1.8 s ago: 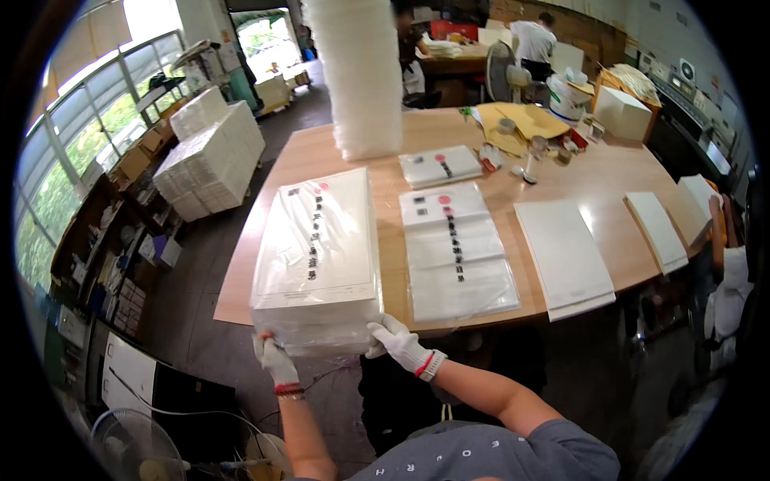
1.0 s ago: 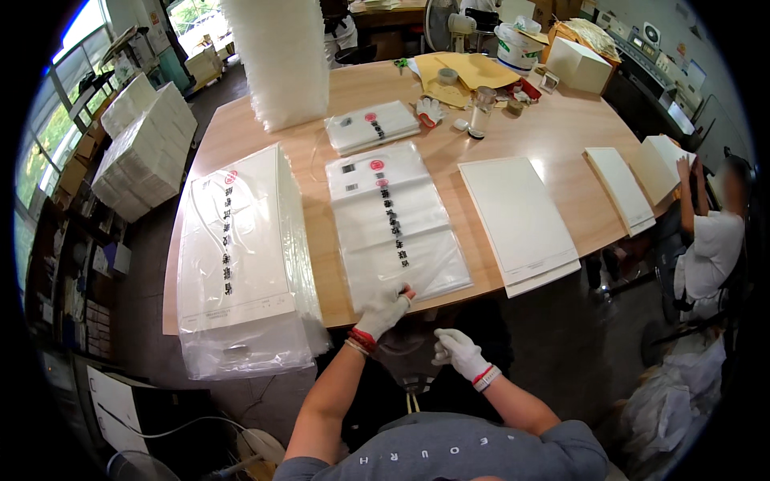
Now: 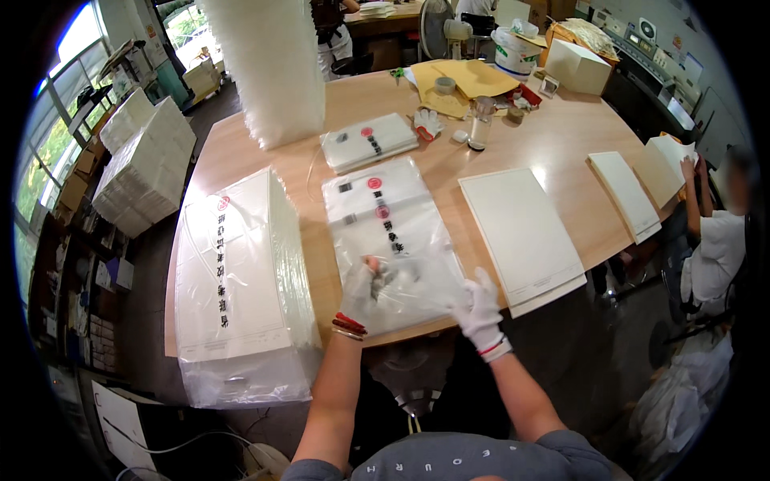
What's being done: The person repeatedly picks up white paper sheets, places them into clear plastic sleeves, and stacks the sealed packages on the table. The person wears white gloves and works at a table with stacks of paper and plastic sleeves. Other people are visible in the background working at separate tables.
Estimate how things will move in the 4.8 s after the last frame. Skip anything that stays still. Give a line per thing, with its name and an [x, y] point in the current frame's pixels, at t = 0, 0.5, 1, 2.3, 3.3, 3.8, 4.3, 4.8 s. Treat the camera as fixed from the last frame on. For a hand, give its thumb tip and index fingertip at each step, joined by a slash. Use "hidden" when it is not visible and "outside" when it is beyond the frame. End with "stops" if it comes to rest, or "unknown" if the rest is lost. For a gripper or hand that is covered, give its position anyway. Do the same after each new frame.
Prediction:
clear printed plastic sleeve: [395, 259] [402, 257] [421, 274] [380, 267] [404, 300] [411, 355] [408, 346] [222, 280]
white paper sheet: [521, 234] [521, 234] [528, 233] [469, 337] [419, 352] [411, 355] [409, 344] [220, 269]
left hand: [376, 259]/[378, 265] [418, 288]/[409, 254] [458, 342]/[463, 332] [454, 313]/[453, 290] [374, 386]/[356, 372] [379, 439]/[383, 433] [399, 430]/[399, 431] [185, 366]/[186, 364]
right hand: [450, 305]/[462, 292] [417, 328]/[412, 318] [523, 276]/[531, 266] [496, 359]/[497, 344] [473, 356]/[482, 321] [482, 412]/[482, 389] [473, 388]/[462, 376] [291, 364]/[296, 372]

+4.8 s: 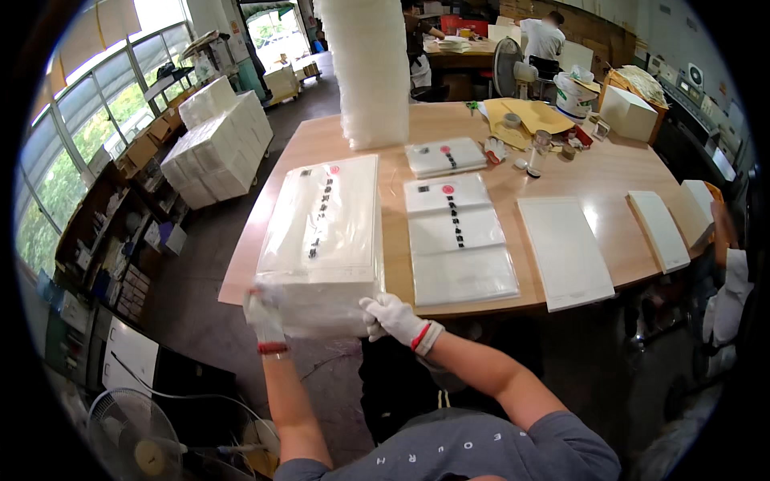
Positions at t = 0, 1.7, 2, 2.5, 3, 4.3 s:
white paper sheet: [564, 250] [564, 250] [564, 250] [572, 253] [539, 313] [471, 309]
left hand: [257, 294]/[259, 291] [479, 225]/[476, 213] [475, 268]/[471, 234] [531, 315]/[535, 313] [516, 351]/[513, 321] [446, 279]/[447, 267]
right hand: [368, 301]/[369, 311] [469, 270]/[465, 256] [526, 314]/[532, 298] [559, 302]/[558, 298] [551, 328]/[537, 326] [509, 278]/[516, 259]

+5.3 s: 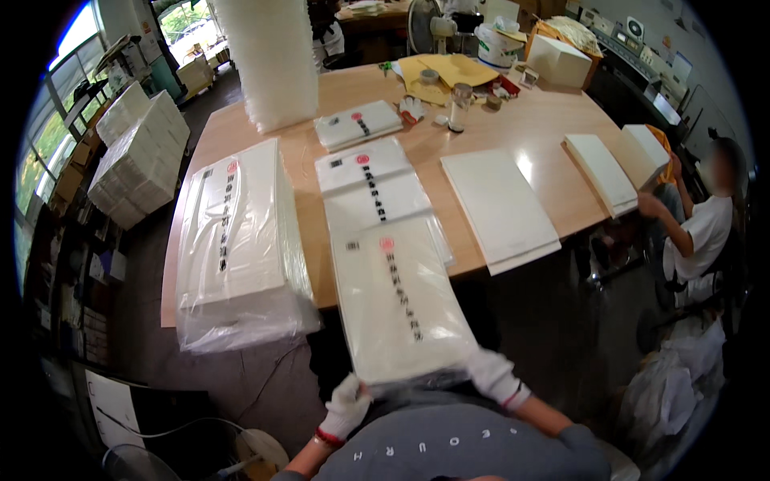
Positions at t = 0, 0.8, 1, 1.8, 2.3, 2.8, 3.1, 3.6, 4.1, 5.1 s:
clear printed plastic sleeve: [401, 301] [237, 206] [225, 225] [225, 231] stops
white paper sheet: [401, 301] [235, 200] [223, 219] [223, 227] stops
clear printed plastic sleeve: [375, 192] [375, 192] [375, 192] [374, 205] [381, 203] [377, 209] [375, 217] [383, 221] [383, 221] [375, 216]
white paper sheet: [499, 207] [499, 207] [499, 207] [499, 207] [499, 207] [499, 207] [499, 207] [500, 202] [497, 229] [433, 280]
left hand: [371, 395]/[371, 394] [185, 326]/[201, 333] [184, 314]/[186, 320] [394, 244]/[389, 242] [358, 215]/[361, 216] [394, 212]/[387, 197] [391, 245]/[381, 216] [436, 288]/[432, 268] [471, 286]/[477, 284] [397, 239]/[386, 221]
right hand: [468, 371]/[461, 357] [329, 284]/[320, 282] [286, 303]/[287, 314] [431, 311]/[424, 310] [420, 253]/[422, 242] [390, 256]/[389, 247] [478, 246]/[479, 236] [482, 266]/[492, 236] [491, 270]/[497, 265] [476, 312]/[473, 297]

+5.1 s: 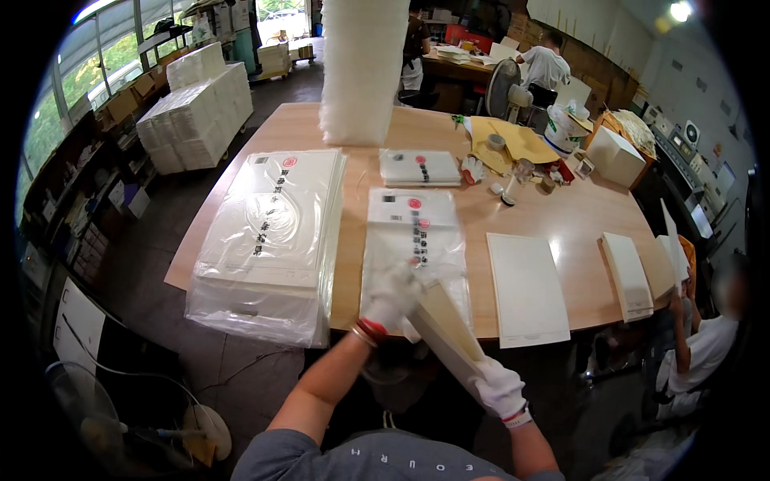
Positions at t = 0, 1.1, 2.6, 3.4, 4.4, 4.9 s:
clear printed plastic sleeve: [416, 262] [424, 324] [279, 220] [273, 219] stops
white paper sheet: [451, 337] [421, 348] [281, 214] [274, 214] stops
clear printed plastic sleeve: hidden [418, 227] [418, 227] [421, 254] [421, 261] [422, 270]
white paper sheet: [527, 289] [527, 289] [527, 289] [527, 289] [527, 289] [522, 306]
left hand: [432, 290]/[427, 271] [364, 387]/[364, 382] [222, 319]/[225, 317] [425, 278]/[419, 280] [425, 299]/[427, 270] [477, 350]/[482, 348]
right hand: [479, 378]/[481, 363] [461, 391]/[477, 366] [336, 330]/[330, 330] [434, 326]/[428, 322] [451, 349]/[454, 334] [498, 354]/[503, 348]

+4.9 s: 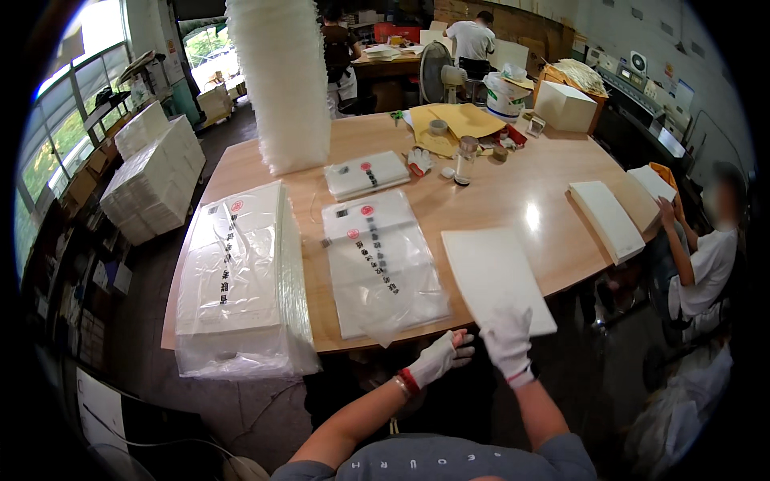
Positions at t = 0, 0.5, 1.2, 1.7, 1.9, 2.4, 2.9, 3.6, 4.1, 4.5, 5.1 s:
clear printed plastic sleeve: [383, 274] [383, 274] [382, 277] [371, 262] [408, 267] [396, 281] [395, 323] [389, 368] [251, 257] [237, 262] [236, 264]
white paper sheet: [497, 283] [478, 312] [470, 324] [449, 341] [438, 325] [404, 345] [399, 358] [390, 366] [253, 247] [237, 256] [236, 260]
clear printed plastic sleeve: hidden hidden hidden hidden [370, 235] [370, 235] [370, 235] [370, 235] [370, 235] [370, 235] [383, 260]
left hand: [462, 338]/[468, 334] [468, 378]/[459, 345] [409, 282]/[415, 275] [441, 304]/[447, 285] [443, 312]/[447, 296] [357, 309]/[353, 294] [357, 384]/[350, 371] [369, 434]/[372, 433] [190, 353]/[191, 350] [247, 378]/[251, 374] [397, 295]/[392, 298]
right hand: [486, 336]/[489, 329] [485, 343]/[479, 336] [495, 361]/[499, 353] [466, 352]/[469, 344] [449, 330]/[464, 311] [445, 296]/[456, 271] [450, 370]/[462, 339] [494, 408]/[489, 398] [326, 334]/[316, 335] [325, 370]/[319, 368] [433, 367]/[425, 366]

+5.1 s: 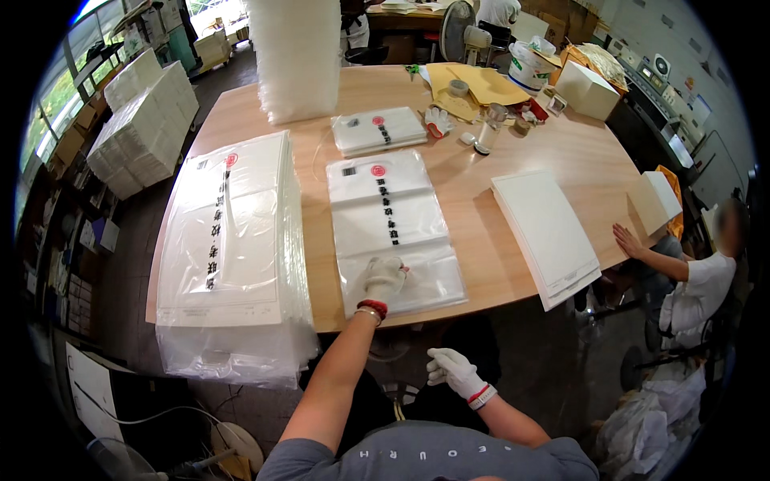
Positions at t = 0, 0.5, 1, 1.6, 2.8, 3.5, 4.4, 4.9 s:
clear printed plastic sleeve: [392, 231] [399, 230] [398, 233] [399, 238] [399, 238] [402, 240] [407, 325] [399, 296]
white paper sheet: [545, 234] [545, 234] [545, 234] [546, 232] [484, 302] [421, 311] [409, 343] [401, 292]
left hand: [405, 270]/[399, 273] [369, 239]/[372, 242] [416, 240]/[407, 216] [407, 291]/[404, 269] [462, 349]/[468, 320] [436, 300]/[439, 284] [359, 407]/[357, 400] [353, 383]/[358, 384]
right hand: [439, 353]/[430, 350] [431, 278]/[441, 269] [390, 282]/[389, 273] [542, 294]/[555, 264] [482, 328]/[484, 317] [468, 298]/[485, 279] [462, 400]/[479, 367] [474, 388]/[470, 371]

